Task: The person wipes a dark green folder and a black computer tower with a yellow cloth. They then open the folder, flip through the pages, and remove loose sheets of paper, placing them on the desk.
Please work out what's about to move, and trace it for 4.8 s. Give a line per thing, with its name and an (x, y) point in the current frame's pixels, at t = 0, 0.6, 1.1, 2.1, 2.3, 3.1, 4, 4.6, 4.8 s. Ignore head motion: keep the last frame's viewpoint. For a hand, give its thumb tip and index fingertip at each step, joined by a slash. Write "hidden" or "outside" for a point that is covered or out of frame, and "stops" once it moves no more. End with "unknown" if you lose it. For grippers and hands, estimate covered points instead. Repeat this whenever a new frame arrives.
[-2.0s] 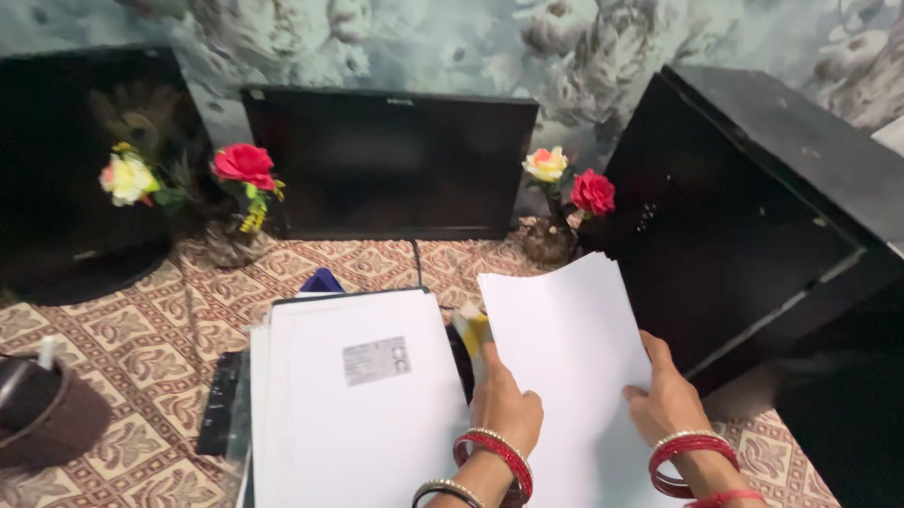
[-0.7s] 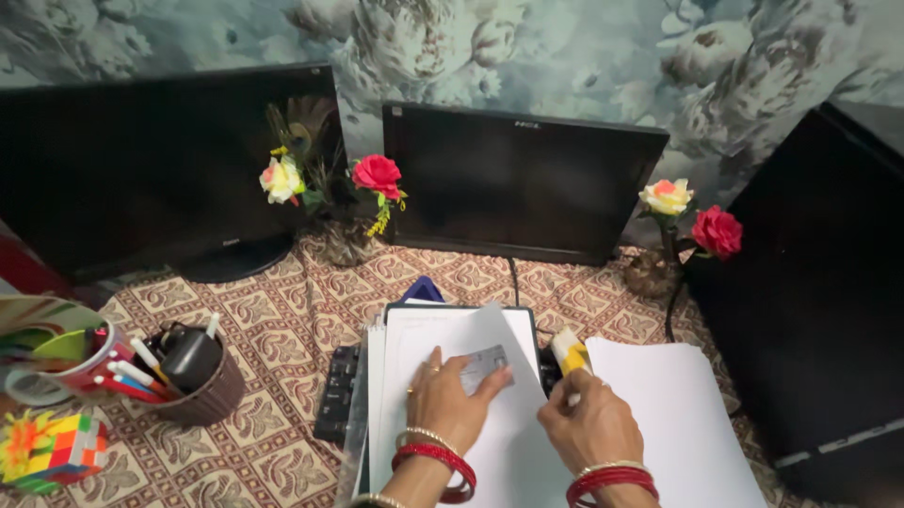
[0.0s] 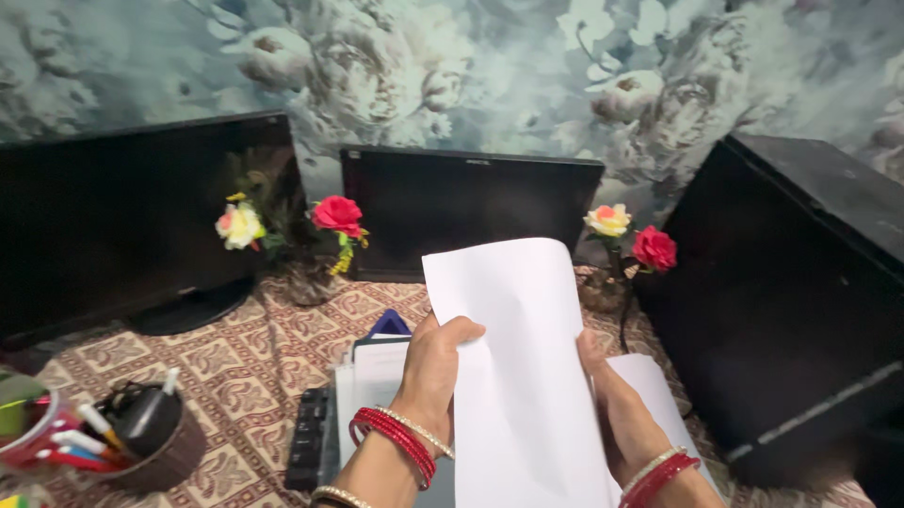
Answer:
white sheet with ID card photocopy: (517, 378) (654, 437) (646, 438) (634, 389) stops
bundle of printed white pages: (379, 381) (379, 381) (379, 381) (437, 397) (444, 400) (436, 369) (446, 371) (471, 371) (551, 347)
left hand: (475, 326)/(488, 318) (584, 419)/(553, 382) (565, 402)/(543, 372) (485, 389)/(473, 401) (438, 382)/(429, 390) (367, 369)/(372, 367) (442, 370)/(444, 378) (337, 340)/(358, 324) (386, 348)/(400, 321)
right hand: (586, 343)/(544, 365) (701, 445)/(712, 400) (676, 425)/(691, 396) (485, 426)/(496, 416) (485, 387)/(485, 398) (503, 382)/(514, 370) (451, 368)/(478, 358) (586, 332)/(589, 333) (583, 324)/(589, 330)

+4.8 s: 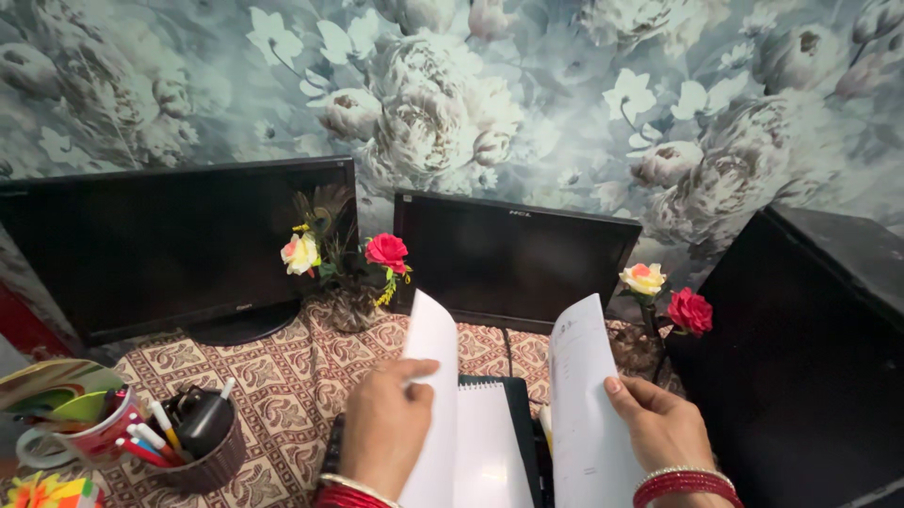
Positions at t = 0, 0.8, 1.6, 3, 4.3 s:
bundle of printed white pages: (582, 409) (527, 408) (520, 399) (520, 406) (519, 394)
left hand: (419, 385)/(433, 360) (510, 364)/(513, 408) (427, 359)/(422, 402) (486, 381)/(478, 389) (513, 361)/(506, 371)
right hand: (611, 381)/(616, 387) (548, 381)/(526, 396) (639, 371)/(631, 375) (570, 375)/(565, 375) (544, 356)/(538, 360)

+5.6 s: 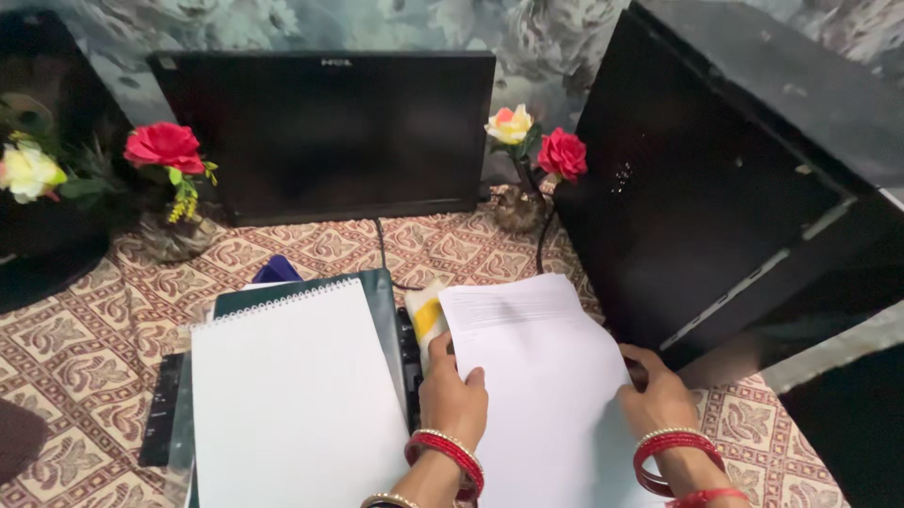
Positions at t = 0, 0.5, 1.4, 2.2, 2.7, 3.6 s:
bundle of printed white pages: (544, 395) (531, 387) (497, 362) stops
white spiral-bound booklet: (299, 406) (299, 406) (335, 394) (334, 373) (339, 374) (335, 381)
left hand: (476, 373)/(452, 336) (452, 369)/(438, 332) (303, 325)/(291, 286) (231, 381)/(260, 356) (322, 440)/(314, 362) (325, 355)/(305, 336)
right hand: (629, 388)/(627, 351) (572, 371)/(584, 334) (369, 405)/(402, 324) (327, 460)/(320, 416) (400, 381)/(450, 340) (405, 398)/(451, 356)

